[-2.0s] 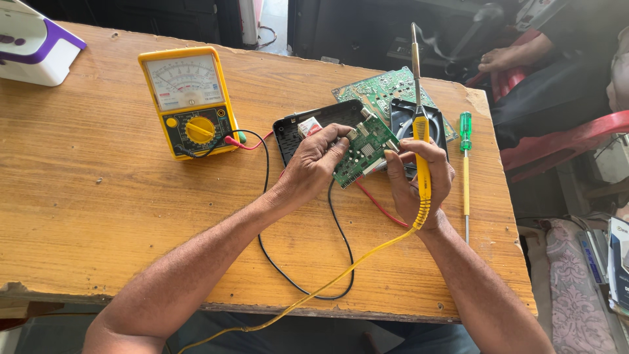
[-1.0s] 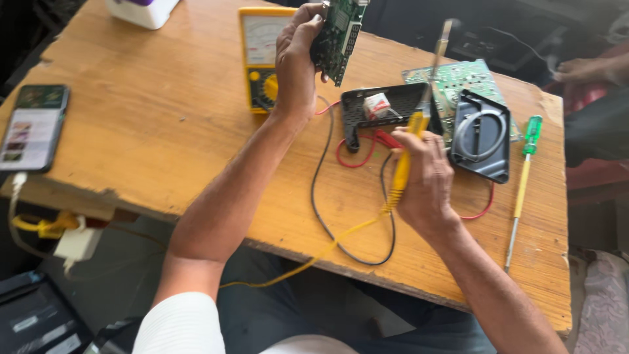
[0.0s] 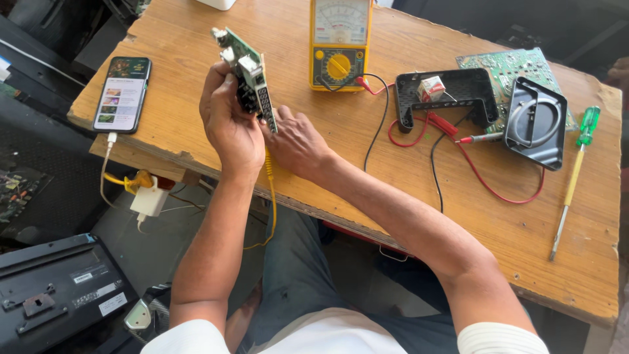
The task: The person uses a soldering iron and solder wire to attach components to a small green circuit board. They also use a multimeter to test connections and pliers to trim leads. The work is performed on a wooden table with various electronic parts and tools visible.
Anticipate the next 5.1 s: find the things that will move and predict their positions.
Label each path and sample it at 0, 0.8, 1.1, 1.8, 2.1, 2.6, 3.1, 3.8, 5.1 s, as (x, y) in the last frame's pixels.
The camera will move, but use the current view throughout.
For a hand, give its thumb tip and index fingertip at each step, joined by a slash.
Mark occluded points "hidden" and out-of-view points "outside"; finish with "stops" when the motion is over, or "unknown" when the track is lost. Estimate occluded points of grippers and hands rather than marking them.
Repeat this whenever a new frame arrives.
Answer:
small green circuit board: (250, 79) (302, 109) (345, 99) (482, 105) (460, 91) (462, 90) (467, 85) (474, 99) (467, 106)
small red-handled screwdriver: (439, 122) (439, 122) (439, 122) (455, 122) (462, 122) (475, 122) (466, 123) (533, 106) (522, 115)
left hand: (224, 78)/(235, 67) (282, 103)/(293, 97) (327, 96)/(339, 87) (473, 83)/(488, 89) (448, 73)/(464, 80) (456, 72)/(459, 83) (470, 74)/(460, 78) (479, 91)/(463, 95) (473, 96)/(470, 99)
right hand: (274, 141)/(269, 128) (264, 159)/(263, 150) (313, 158)/(313, 155) (448, 135)/(448, 131) (448, 133)/(450, 115) (471, 110)/(478, 114) (452, 128)/(461, 131) (512, 99)/(521, 90) (502, 107)/(518, 93)

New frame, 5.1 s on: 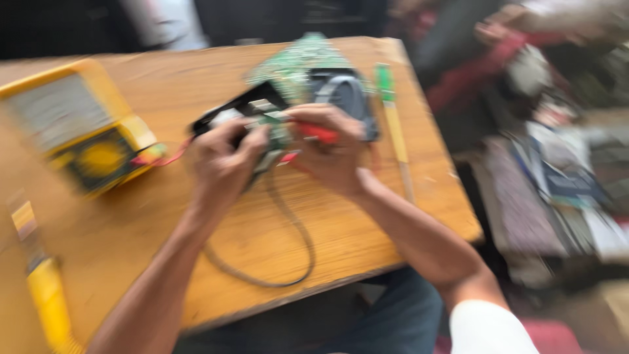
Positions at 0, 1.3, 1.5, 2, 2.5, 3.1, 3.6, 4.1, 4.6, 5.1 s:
small green circuit board: (263, 141) (281, 145) (278, 141) (269, 136) stops
small red-handled screwdriver: (311, 131) (356, 71) (362, 63) (313, 102) (307, 108) (310, 123) (310, 121) (312, 119) (323, 113) (321, 112)
left hand: (261, 130)/(264, 130) (277, 143)/(276, 144) (278, 136)/(274, 134) (271, 132)/(258, 125) (273, 133)/(261, 126) (274, 135)/(259, 127) (274, 134)/(260, 124) (273, 135)/(259, 126) (269, 130)/(267, 132) (266, 125)/(273, 135)
right hand: (290, 130)/(292, 113) (491, 14)/(482, 16) (351, 67)/(349, 69) (294, 111)/(293, 118) (286, 118)/(285, 120) (281, 120)/(283, 123) (280, 120)/(282, 123) (278, 119)/(279, 121) (289, 111)/(290, 113) (291, 106)/(292, 111)

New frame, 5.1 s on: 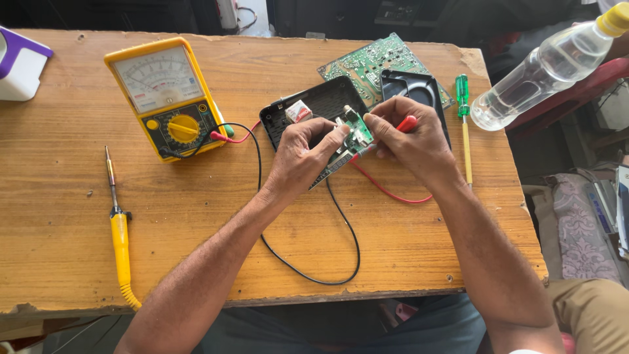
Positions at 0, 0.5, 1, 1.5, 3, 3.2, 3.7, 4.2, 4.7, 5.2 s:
small green circuit board: (346, 144) (351, 143) (347, 143) (349, 143) (350, 141) (350, 142) (350, 141) (348, 141) (334, 126) (336, 147)
small red-handled screwdriver: (404, 126) (429, 125) (417, 137) (407, 143) (410, 137) (412, 135) (412, 135) (416, 131) (410, 133) (352, 162)
left hand: (345, 131)/(347, 141) (346, 132)/(348, 145) (347, 131)/(346, 142) (348, 132)/(347, 139) (345, 130)/(346, 137) (345, 131)/(346, 138) (344, 130)/(345, 137) (344, 132)/(345, 137) (331, 120)/(328, 126) (335, 140)/(326, 142)
right hand: (374, 114)/(372, 120) (488, 96)/(422, 124) (397, 116)/(385, 123) (382, 125)/(376, 127) (382, 120)/(373, 122) (385, 119)/(375, 122) (381, 119)/(374, 121) (387, 116)/(378, 117) (379, 121)/(375, 120) (353, 174)/(353, 148)

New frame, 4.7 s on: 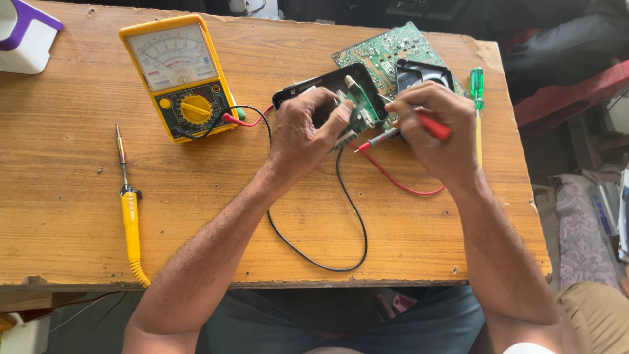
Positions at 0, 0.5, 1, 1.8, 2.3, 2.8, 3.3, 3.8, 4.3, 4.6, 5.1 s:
small green circuit board: (351, 112) (350, 134) (411, 199) (482, 235) (394, 169) (361, 133) (353, 140) (356, 155) (330, 140) (330, 144) (321, 142)
small red-handled screwdriver: (428, 123) (366, 150) (383, 137) (383, 137) (383, 137) (383, 137) (383, 137) (383, 137) (383, 137) hidden hidden
piece of solder wire: hidden (584, 253) (584, 253) (580, 261) (458, 159) (400, 114) (396, 118) (382, 116) (394, 100) (382, 122) (384, 130)
left hand: (348, 106)/(345, 112) (350, 126)/(341, 128) (415, 196)/(406, 184) (490, 233)/(469, 220) (399, 167)/(386, 155) (363, 128)/(352, 129) (347, 100)/(355, 115) (365, 115)/(374, 118) (350, 109)/(362, 121) (353, 116)/(361, 131) (351, 111)/(358, 130)
right hand: (396, 109)/(392, 108) (366, 162)/(368, 136) (435, 212)/(438, 204) (573, 264)/(550, 242) (463, 132)/(454, 132) (408, 90)/(399, 93) (402, 98)/(396, 100) (391, 108)/(382, 106) (392, 117)/(395, 128) (378, 123)/(380, 110) (379, 128)/(385, 123)

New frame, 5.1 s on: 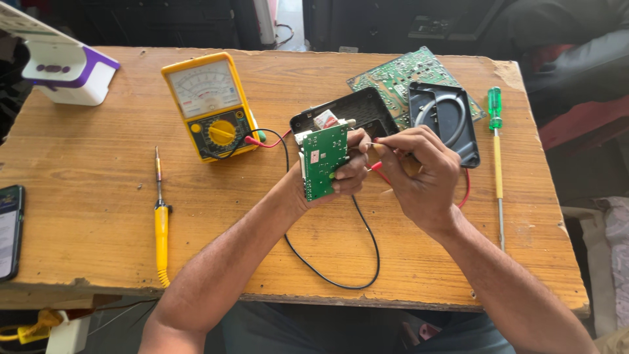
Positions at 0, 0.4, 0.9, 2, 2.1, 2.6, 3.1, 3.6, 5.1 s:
small green circuit board: (324, 161) (333, 169) (342, 176) (345, 175) (345, 175) (345, 176) (352, 174) (362, 165) (367, 164)
piece of solder wire: (377, 149) (374, 158) (374, 157) (379, 157) (378, 157) (378, 157) (381, 154) (378, 185) (349, 206)
left hand: (353, 132)/(360, 150) (363, 137)/(369, 163) (366, 149)/(368, 171) (367, 147)/(372, 168) (367, 146)/(372, 168) (365, 146)/(371, 170) (363, 138)/(376, 151) (354, 124)/(362, 143) (369, 146)/(377, 135)
right hand: (380, 147)/(385, 143) (374, 159)/(384, 154) (375, 160)/(381, 154) (378, 161)/(384, 157) (378, 162)/(384, 158) (378, 161)/(385, 159) (379, 156)/(385, 153) (382, 147)/(382, 139) (378, 146)/(373, 124)

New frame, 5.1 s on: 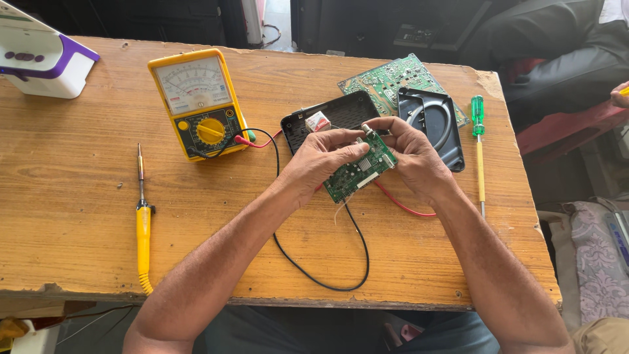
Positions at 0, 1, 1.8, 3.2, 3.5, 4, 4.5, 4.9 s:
small green circuit board: (360, 165) (357, 166) (354, 163) (353, 153) (353, 157) (354, 161) stops
piece of solder wire: (341, 207) (339, 208) hidden hidden hidden hidden (382, 199) (386, 199)
left hand: (363, 147)/(370, 137) (360, 150)/(367, 141) (363, 149)/(366, 134) (360, 150)/(358, 128) (364, 151)/(362, 131) (362, 147)/(365, 133) (363, 149)/(367, 136) (363, 150)/(367, 138)
right hand: (371, 148)/(366, 126) (386, 139)/(381, 125) (373, 143)/(376, 133) (367, 142)/(367, 135) (369, 143)/(370, 136) (372, 139)/(373, 131) (368, 144)/(372, 131) (369, 144)/(371, 134)

